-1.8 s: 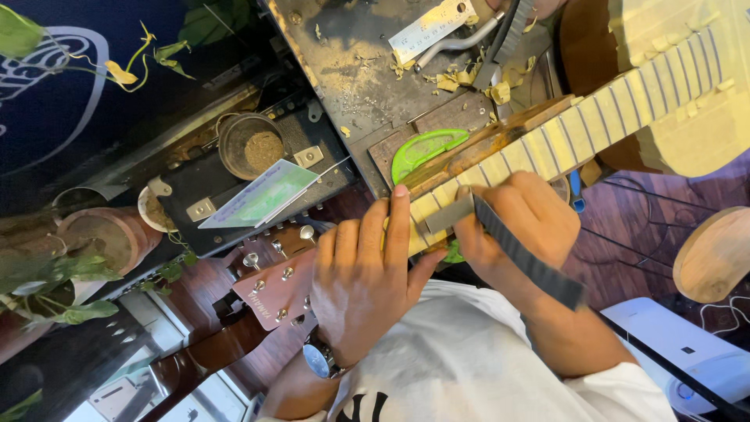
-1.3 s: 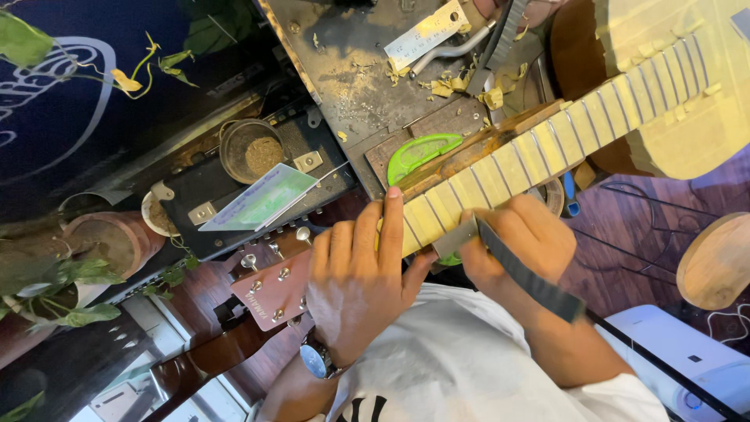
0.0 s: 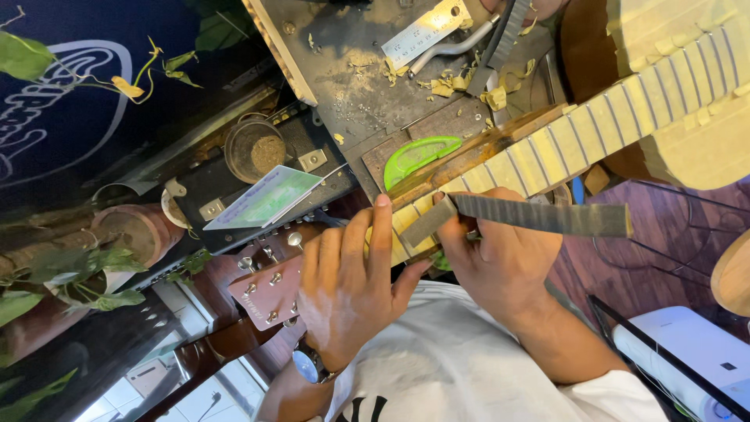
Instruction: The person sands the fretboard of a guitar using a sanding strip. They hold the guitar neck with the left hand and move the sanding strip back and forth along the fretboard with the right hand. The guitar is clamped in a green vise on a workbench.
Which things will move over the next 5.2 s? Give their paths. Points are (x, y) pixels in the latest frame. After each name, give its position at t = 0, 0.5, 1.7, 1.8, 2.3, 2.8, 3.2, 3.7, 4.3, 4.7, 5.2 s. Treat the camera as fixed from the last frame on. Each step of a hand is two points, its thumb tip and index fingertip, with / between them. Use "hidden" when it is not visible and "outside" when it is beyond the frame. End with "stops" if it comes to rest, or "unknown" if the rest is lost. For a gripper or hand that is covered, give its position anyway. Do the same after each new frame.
gray sanding strip: (516, 213) (529, 259) (519, 282) (483, 230) (488, 218) (546, 303) (508, 286) (454, 241) (478, 267) (477, 213) (468, 225)
right hand: (462, 211)/(460, 214) (453, 220)/(469, 228) (453, 230)/(465, 230) (451, 219)/(456, 217) (464, 215)/(472, 236) (492, 248)/(484, 239) (471, 233)/(457, 225) (455, 223)/(450, 214) (457, 227)/(453, 223) (454, 209)/(455, 219) (452, 212)/(458, 228)

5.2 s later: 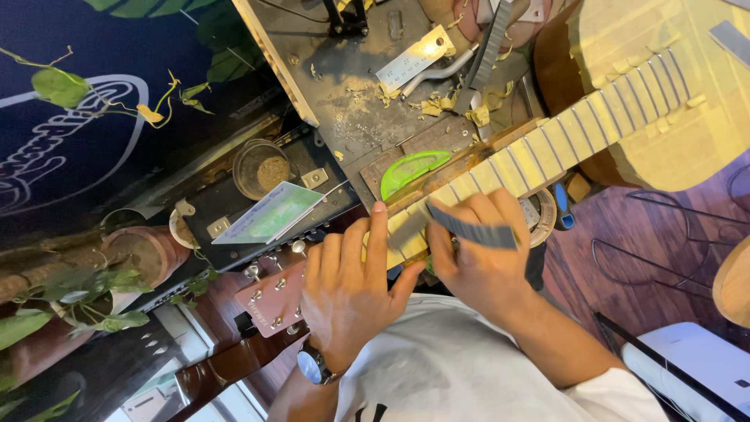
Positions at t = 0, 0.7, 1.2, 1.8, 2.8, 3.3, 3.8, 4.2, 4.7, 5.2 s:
gray sanding strip: (457, 226) (590, 273) (532, 248) (475, 241) (491, 259) (456, 208) (505, 265) (544, 304) (474, 308) (482, 287)
left hand: (425, 263)/(379, 206) (425, 263)/(379, 207) (422, 263)/(377, 207) (424, 263)/(378, 207) (421, 264)/(376, 208) (422, 265)/(378, 209) (420, 260)/(376, 206) (425, 263)/(379, 208) (423, 264)/(377, 208) (406, 261)/(375, 209)
right hand: (442, 215)/(448, 230) (488, 262)/(494, 255) (450, 240)/(458, 246) (447, 209)/(460, 246) (452, 220)/(467, 249) (443, 204)/(462, 234) (461, 234)/(480, 261) (478, 256)/(481, 263) (458, 249)/(451, 247) (437, 234)/(450, 238)

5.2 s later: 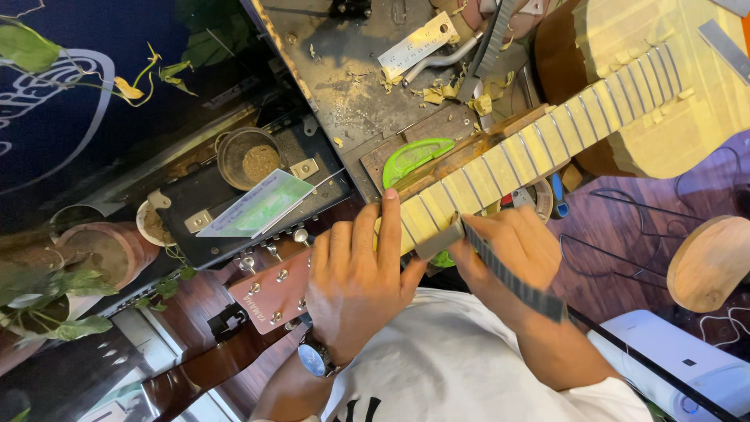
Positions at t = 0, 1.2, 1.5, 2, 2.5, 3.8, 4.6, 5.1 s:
gray sanding strip: (498, 268) (537, 255) (509, 272) (481, 226) (480, 226) (525, 268) (481, 169) (471, 237)
left hand: (422, 244)/(390, 190) (433, 242)/(391, 186) (436, 242)/(391, 185) (441, 248)/(389, 187) (385, 221)/(395, 184) (383, 217)/(390, 185) (385, 219)/(394, 186) (390, 216)/(394, 184)
right hand: (451, 217)/(465, 221) (466, 208)/(481, 238) (459, 203)/(474, 227) (462, 190)/(476, 218) (462, 190)/(482, 224) (474, 219)/(474, 218) (458, 194)/(467, 206) (462, 197)/(465, 211)

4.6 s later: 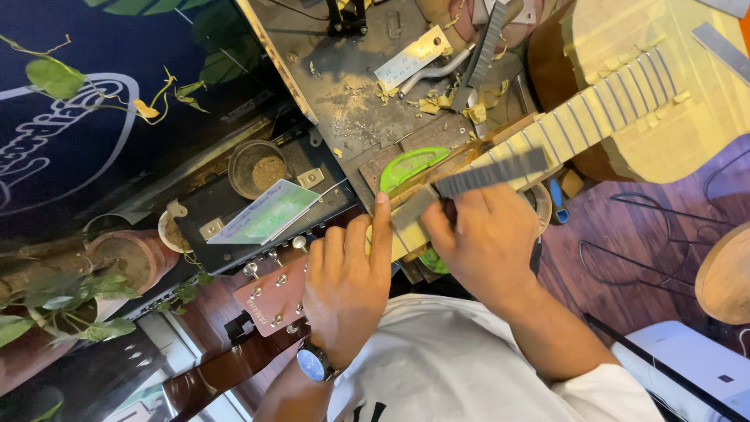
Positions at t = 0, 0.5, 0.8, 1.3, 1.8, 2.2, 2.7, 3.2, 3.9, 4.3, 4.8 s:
gray sanding strip: (471, 179) (458, 246) (476, 205) (485, 205) (559, 284) (535, 273) (497, 226) (498, 198) (513, 218) (530, 257) (576, 280)
right hand: (450, 203)/(458, 215) (449, 207)/(452, 220) (447, 210)/(452, 220) (462, 213)/(463, 230) (490, 251)/(481, 256) (457, 242)/(464, 243) (445, 212)/(452, 226) (447, 208)/(461, 230) (453, 212)/(466, 233) (464, 236)/(476, 255) (487, 248)/(494, 260)

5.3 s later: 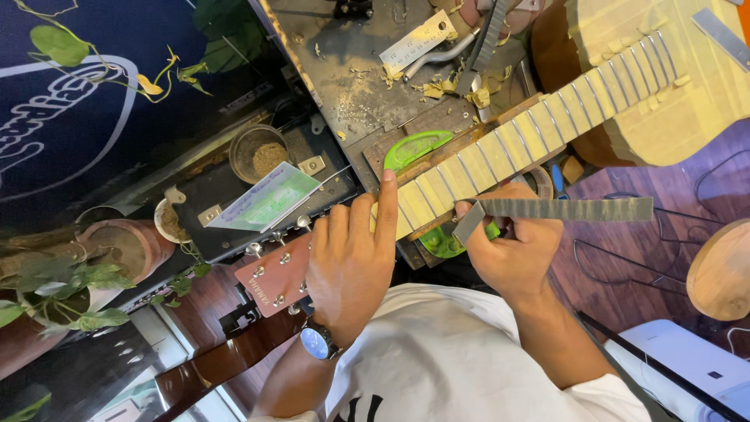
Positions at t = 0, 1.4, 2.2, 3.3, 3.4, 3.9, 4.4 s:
gray sanding strip: (545, 209) (533, 263) (465, 165) (467, 156) (473, 185) (528, 234) (574, 262)
right hand: (464, 203)/(475, 222) (464, 207)/(467, 223) (441, 168)/(455, 190) (460, 175)/(461, 194) (459, 181)/(461, 201) (485, 226)/(491, 247) (488, 224)/(497, 222)

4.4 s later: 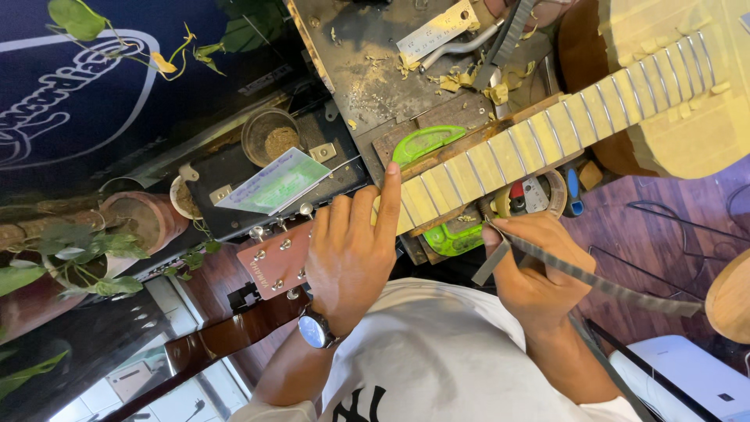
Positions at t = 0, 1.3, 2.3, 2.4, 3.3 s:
gray sanding strip: (577, 273) (536, 202) (562, 254) (587, 250) (603, 279)
left hand: (370, 204)/(395, 166) (385, 198)/(393, 166) (378, 201)/(392, 166) (378, 201)/(393, 165) (439, 291)/(438, 284)
right hand: (491, 226)/(501, 226) (472, 197)/(480, 217) (480, 231)/(488, 246) (496, 229)/(504, 239) (526, 264)/(526, 269)

